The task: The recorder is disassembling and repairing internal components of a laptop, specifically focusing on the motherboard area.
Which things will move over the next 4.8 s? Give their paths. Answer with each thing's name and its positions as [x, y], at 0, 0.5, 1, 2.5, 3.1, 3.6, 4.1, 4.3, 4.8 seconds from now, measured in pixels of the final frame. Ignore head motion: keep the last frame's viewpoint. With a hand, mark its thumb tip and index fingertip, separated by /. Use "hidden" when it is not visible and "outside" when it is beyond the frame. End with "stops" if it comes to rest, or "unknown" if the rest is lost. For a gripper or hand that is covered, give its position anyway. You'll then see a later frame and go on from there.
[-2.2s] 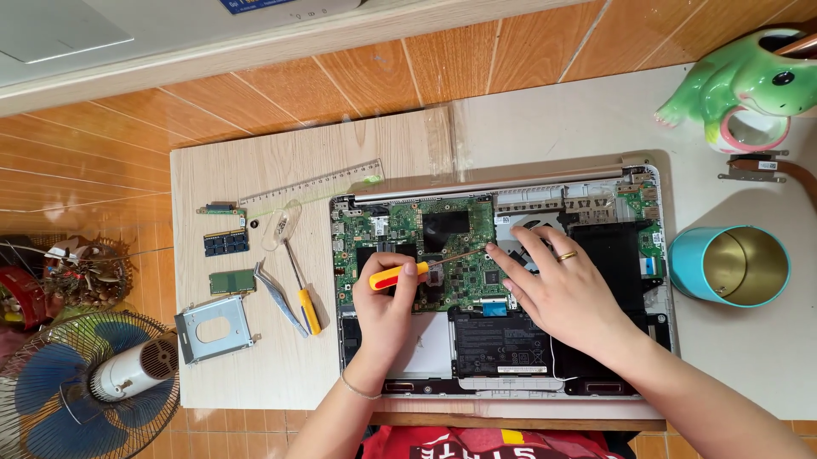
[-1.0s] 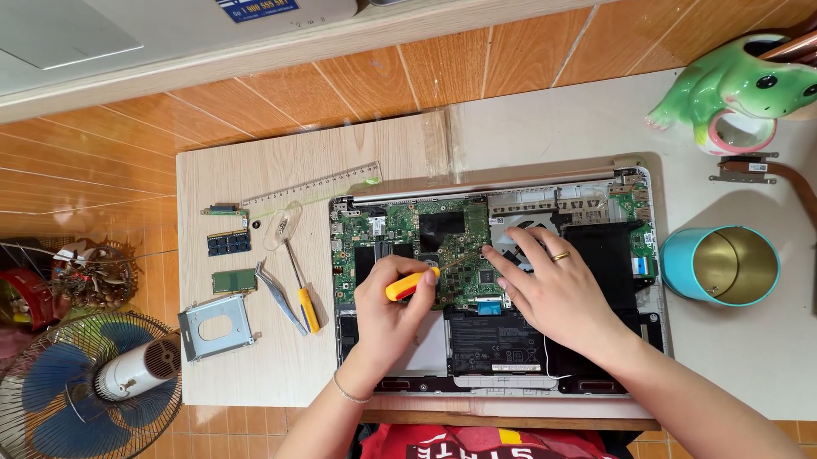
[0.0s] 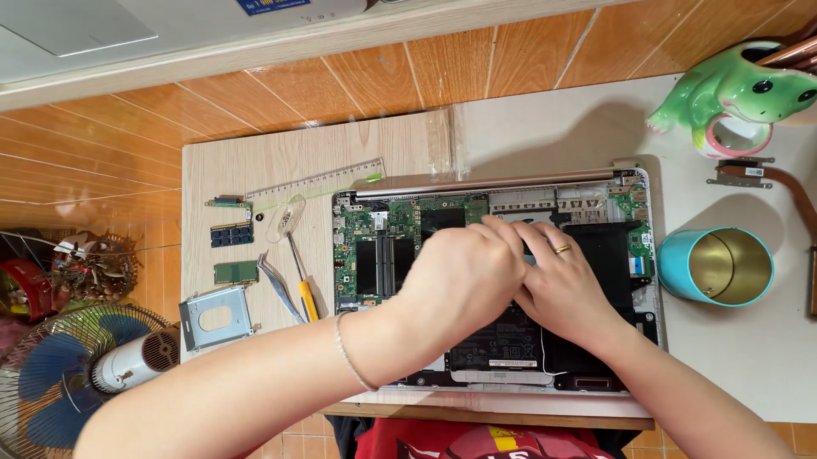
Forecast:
left hand: [489, 264]/[488, 232] [508, 272]/[528, 232] [498, 262]/[492, 244] [501, 243]/[488, 231] [494, 255]/[502, 223] [505, 279]/[502, 267] [502, 266]/[527, 252] [490, 279]/[486, 269] [364, 287]/[419, 261]
right hand: [510, 281]/[504, 245] [507, 286]/[505, 250] [510, 288]/[507, 252] [510, 277]/[505, 248] [510, 276]/[508, 250] [513, 278]/[511, 238] [509, 279]/[510, 238] [509, 279]/[511, 242] [510, 271]/[486, 235]

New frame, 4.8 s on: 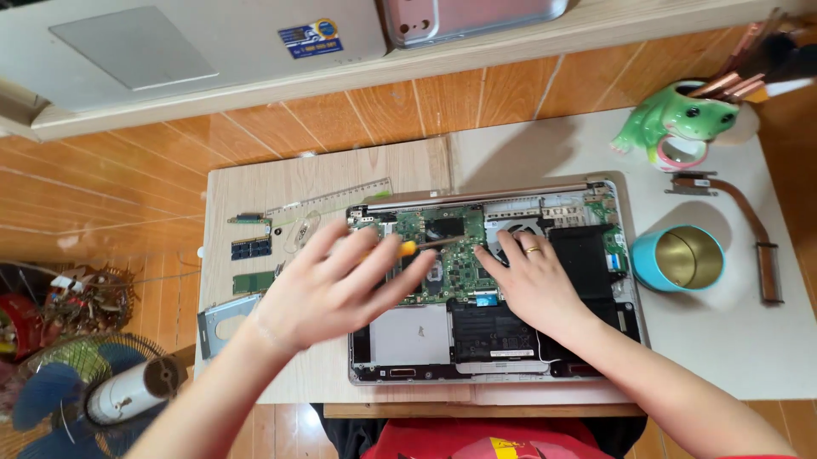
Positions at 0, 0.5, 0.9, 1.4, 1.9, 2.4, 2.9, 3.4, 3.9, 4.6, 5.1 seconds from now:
yellow and red screwdriver: [411, 247] [416, 335] [452, 338] [471, 418] [505, 428] [510, 430] [499, 434] [503, 430] [521, 434] [517, 429] [455, 332]
teal metal tin: [678, 258] [678, 258] [678, 254] [615, 343] [580, 364] [573, 364] [575, 364] [576, 364] [576, 361] [577, 361] [705, 280]
left hand: [382, 276]/[428, 249] [415, 345]/[417, 324] [445, 352]/[449, 328] [471, 434]/[454, 402] [511, 454]/[503, 419] [519, 454]/[510, 423] [507, 448]/[496, 426] [511, 445]/[502, 420] [531, 452]/[522, 428] [525, 450]/[517, 424] [442, 339]/[440, 322]
right hand: [501, 279]/[479, 248] [648, 309]/[701, 281] [646, 280]/[731, 224] [574, 379]/[659, 332] [538, 402]/[595, 373] [534, 405]/[580, 374] [534, 404]/[585, 380] [533, 402]/[587, 379] [534, 402]/[589, 374] [536, 400]/[589, 368] [653, 299]/[771, 266]

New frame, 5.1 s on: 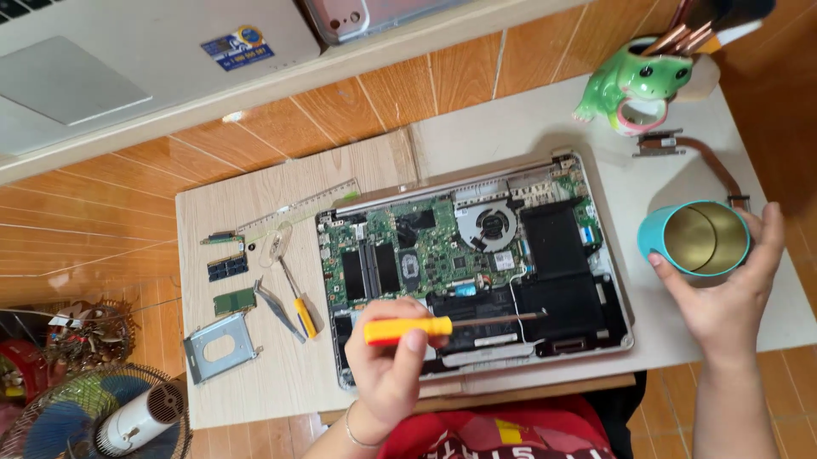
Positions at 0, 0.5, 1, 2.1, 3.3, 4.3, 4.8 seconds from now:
yellow and red screwdriver: [437, 326] [447, 203] [461, 202] [462, 201] [463, 200] [463, 193] [485, 186]
teal metal tin: [696, 238] [684, 205] stops
tiny screw: [544, 312] [523, 192] [532, 187] [528, 195] [523, 192] [525, 182] hidden
left hand: [424, 336]/[421, 317] [433, 199]/[437, 195] [452, 198]/[455, 200] [453, 196]/[456, 200] [453, 196]/[455, 197] [452, 190]/[453, 187] [498, 186]/[486, 179]
right hand: [647, 261]/[766, 213] [654, 234]/[721, 197] [544, 203]/[537, 188] [545, 208]/[536, 195] [545, 210]/[530, 193] [542, 220]/[528, 197] [541, 219]/[526, 189]

